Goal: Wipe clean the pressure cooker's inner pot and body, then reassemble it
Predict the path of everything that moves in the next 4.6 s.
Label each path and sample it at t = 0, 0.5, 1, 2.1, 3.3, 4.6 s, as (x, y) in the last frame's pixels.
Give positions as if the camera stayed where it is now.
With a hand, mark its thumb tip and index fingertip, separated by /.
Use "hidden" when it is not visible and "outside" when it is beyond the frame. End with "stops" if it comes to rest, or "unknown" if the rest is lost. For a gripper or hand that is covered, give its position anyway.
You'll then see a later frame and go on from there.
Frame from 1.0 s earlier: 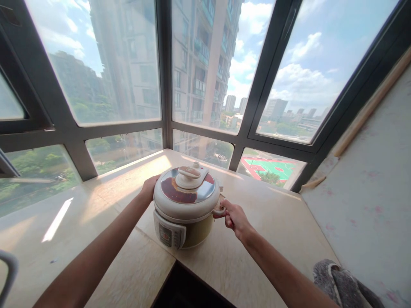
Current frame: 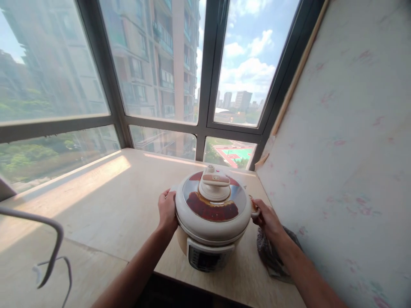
cream and gold pressure cooker body: (211, 244) (211, 243) (211, 242) (199, 245) (189, 243) (187, 244)
white and maroon cooker lid: (213, 200) (213, 200) (213, 200) (200, 201) (192, 199) (192, 200)
left hand: (177, 192)/(174, 190) (181, 187)/(180, 184) (176, 189)/(178, 184) (163, 190)/(164, 184) (157, 189)/(161, 182) (153, 190)/(160, 183)
right hand: (252, 199)/(255, 209) (246, 196)/(243, 191) (249, 198)/(245, 192) (238, 197)/(236, 191) (234, 199)/(231, 192) (230, 198)/(231, 192)

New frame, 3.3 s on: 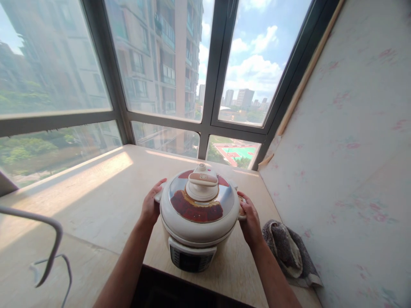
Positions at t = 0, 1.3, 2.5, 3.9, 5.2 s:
right hand: (242, 201)/(237, 193) (238, 199)/(238, 193) (184, 184)/(193, 179) (187, 179)/(193, 178) (184, 178)/(196, 173)

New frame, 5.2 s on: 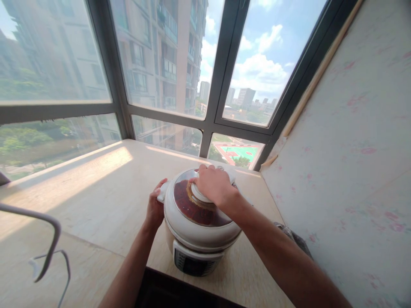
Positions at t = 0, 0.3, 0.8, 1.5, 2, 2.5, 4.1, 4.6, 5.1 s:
cream and gold pressure cooker body: (200, 251) (200, 251) (200, 251) (200, 251) (200, 251) (200, 251) (200, 251) (200, 251) (198, 242)
white and maroon cooker lid: (204, 204) (203, 204) (205, 200) (203, 193) (222, 176) hidden (246, 189) (247, 190) (260, 190)
right hand: (190, 177)/(202, 172) (191, 179)/(201, 173) (193, 176)/(202, 171) (195, 168)/(207, 165) (215, 154)/(225, 157) unknown

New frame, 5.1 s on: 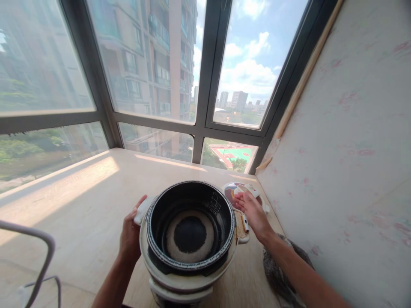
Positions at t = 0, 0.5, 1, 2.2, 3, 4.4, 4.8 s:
cream and gold pressure cooker body: (187, 267) (180, 260) (175, 252) (185, 252) stops
black inner pot: (190, 226) (184, 220) (180, 212) (181, 207) (315, 283) (269, 267) (266, 274)
left hand: (141, 208)/(146, 197) (144, 200)/(146, 194) (134, 197)/(137, 194) (141, 205)/(136, 173) outside/(250, 245) (259, 297)/(229, 249) outside/(224, 260)
right hand: (243, 192)/(236, 194) (237, 200)/(229, 200) (223, 197)/(216, 196) unknown

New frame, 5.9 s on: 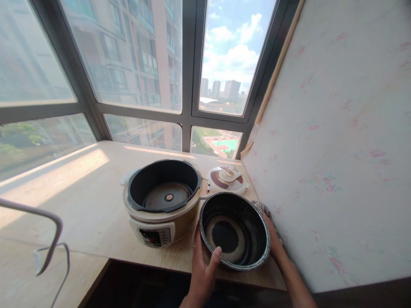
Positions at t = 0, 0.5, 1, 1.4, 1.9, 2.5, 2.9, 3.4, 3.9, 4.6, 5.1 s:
gray cleaning cloth: (262, 210) (270, 224) (299, 213) hidden (245, 226) (237, 220) (231, 222) (230, 205) (231, 201) (216, 221) (218, 209)
left hand: (215, 246)/(201, 225) (215, 246)/(201, 223) (214, 247)/(202, 222) (215, 246)/(204, 221) (213, 237)/(209, 216) (214, 226)/(210, 210) (213, 221)/(214, 212) (211, 216)/(214, 208) (212, 218)/(215, 210) (204, 217)/(214, 213) (203, 216)/(211, 209)

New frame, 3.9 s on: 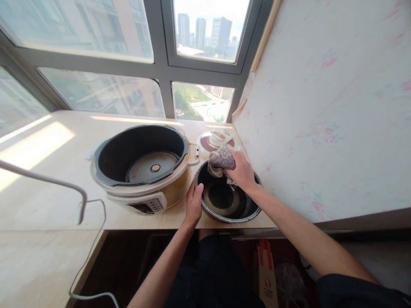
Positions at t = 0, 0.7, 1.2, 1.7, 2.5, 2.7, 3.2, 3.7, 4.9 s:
gray cleaning cloth: (222, 163) (208, 189) (209, 178) (225, 160) (241, 200) (222, 204) (204, 183) (212, 176) (214, 194)
left hand: (202, 183)/(205, 175) (194, 183)/(204, 178) (193, 182)/(201, 175) (198, 182)/(201, 175) stops
right hand: (227, 166)/(225, 151) (215, 196)/(203, 185) (210, 183)/(206, 169) (229, 160)/(233, 148) (249, 198)/(247, 180) (229, 203)/(224, 183) (212, 185)/(204, 173) (226, 172)/(222, 169) (211, 182)/(208, 182)

